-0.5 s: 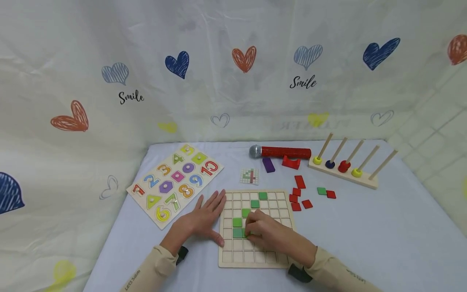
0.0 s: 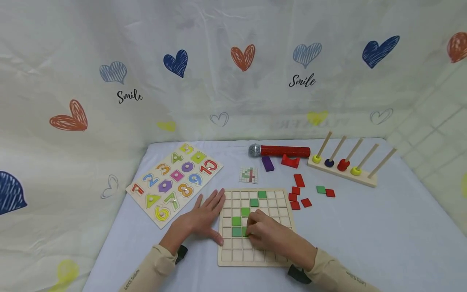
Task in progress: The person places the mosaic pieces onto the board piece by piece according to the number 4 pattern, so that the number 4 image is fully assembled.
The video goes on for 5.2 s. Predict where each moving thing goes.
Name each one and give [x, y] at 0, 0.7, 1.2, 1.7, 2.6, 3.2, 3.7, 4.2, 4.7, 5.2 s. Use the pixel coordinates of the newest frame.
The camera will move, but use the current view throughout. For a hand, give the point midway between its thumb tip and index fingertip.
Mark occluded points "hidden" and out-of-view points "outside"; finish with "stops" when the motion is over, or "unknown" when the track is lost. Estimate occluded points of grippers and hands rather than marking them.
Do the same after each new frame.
mint green square tile: [321, 190] [321, 190] [321, 190] [321, 191] [321, 192] [308, 198] [290, 210] [267, 229] [256, 232] [255, 232]
right hand: [252, 239] [268, 223] [286, 216] [308, 201] [323, 197] [312, 203] [295, 215] [271, 233] [262, 238] [263, 239]

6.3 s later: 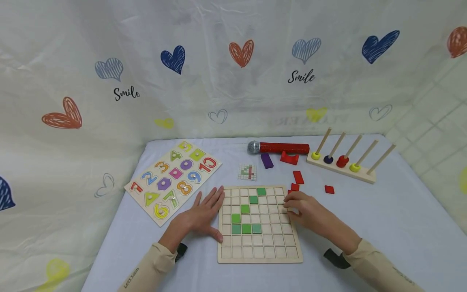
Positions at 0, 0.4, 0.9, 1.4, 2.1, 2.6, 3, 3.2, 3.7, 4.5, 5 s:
red square tile: [294, 202] [294, 202] [296, 202] [286, 200] [265, 198] stops
right hand: [291, 213] [299, 209] [302, 207] [291, 204] [272, 204] [269, 205] [270, 206] [270, 206] [279, 203] [297, 199] [299, 199]

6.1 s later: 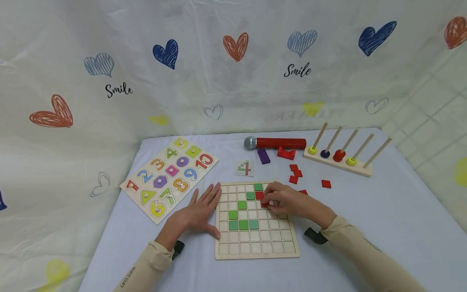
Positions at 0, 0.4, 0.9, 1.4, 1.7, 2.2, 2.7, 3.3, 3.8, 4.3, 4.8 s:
red square tile: [304, 192] [304, 192] [304, 192] [304, 192] [304, 192] [304, 192] [303, 196] [298, 194] [287, 200] [274, 208] [261, 214]
right hand: [273, 207] [267, 209] [268, 209] [276, 207] [285, 206] [300, 202] [308, 202] [304, 200] [293, 205] [280, 213] [269, 219]

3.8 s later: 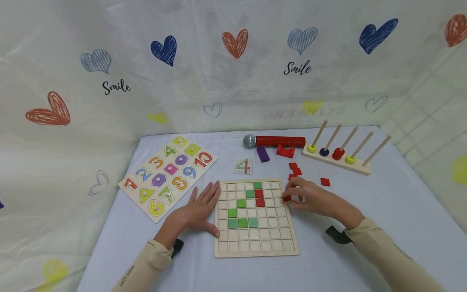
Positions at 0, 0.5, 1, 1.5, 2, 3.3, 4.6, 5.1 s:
red square tile: [287, 198] [274, 206] [261, 212] stops
red square tile: [292, 177] [292, 177] [292, 177] [292, 177] [292, 177] [293, 178] [277, 197] [266, 216]
right hand: [293, 203] [280, 212] [268, 218] [269, 218] [278, 209] [298, 183] [283, 202] [272, 220]

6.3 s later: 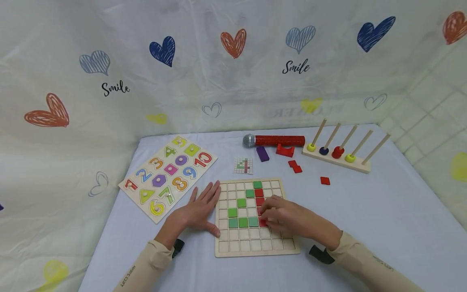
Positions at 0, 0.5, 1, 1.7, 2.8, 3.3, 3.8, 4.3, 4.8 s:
red square tile: [325, 181] [325, 181] [325, 181] [325, 183] [305, 191] [281, 216] [270, 231] [265, 235] [264, 234]
right hand: [270, 225] [285, 212] [304, 199] [326, 188] [310, 196] [286, 221] [274, 238] [269, 241] [269, 243]

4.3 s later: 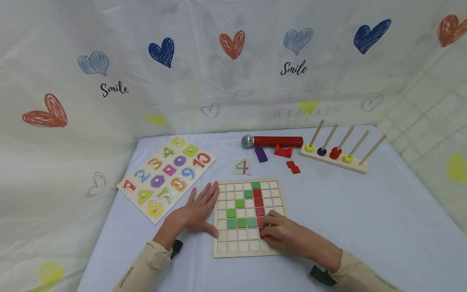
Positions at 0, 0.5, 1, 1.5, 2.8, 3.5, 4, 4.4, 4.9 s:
red square tile: [295, 170] [295, 170] [295, 170] [295, 170] [294, 171] [282, 188] [272, 212] [265, 243] [265, 245]
right hand: [268, 241] [267, 243] [276, 220] [290, 194] [301, 176] [290, 193] [281, 219] [271, 249] [272, 251]

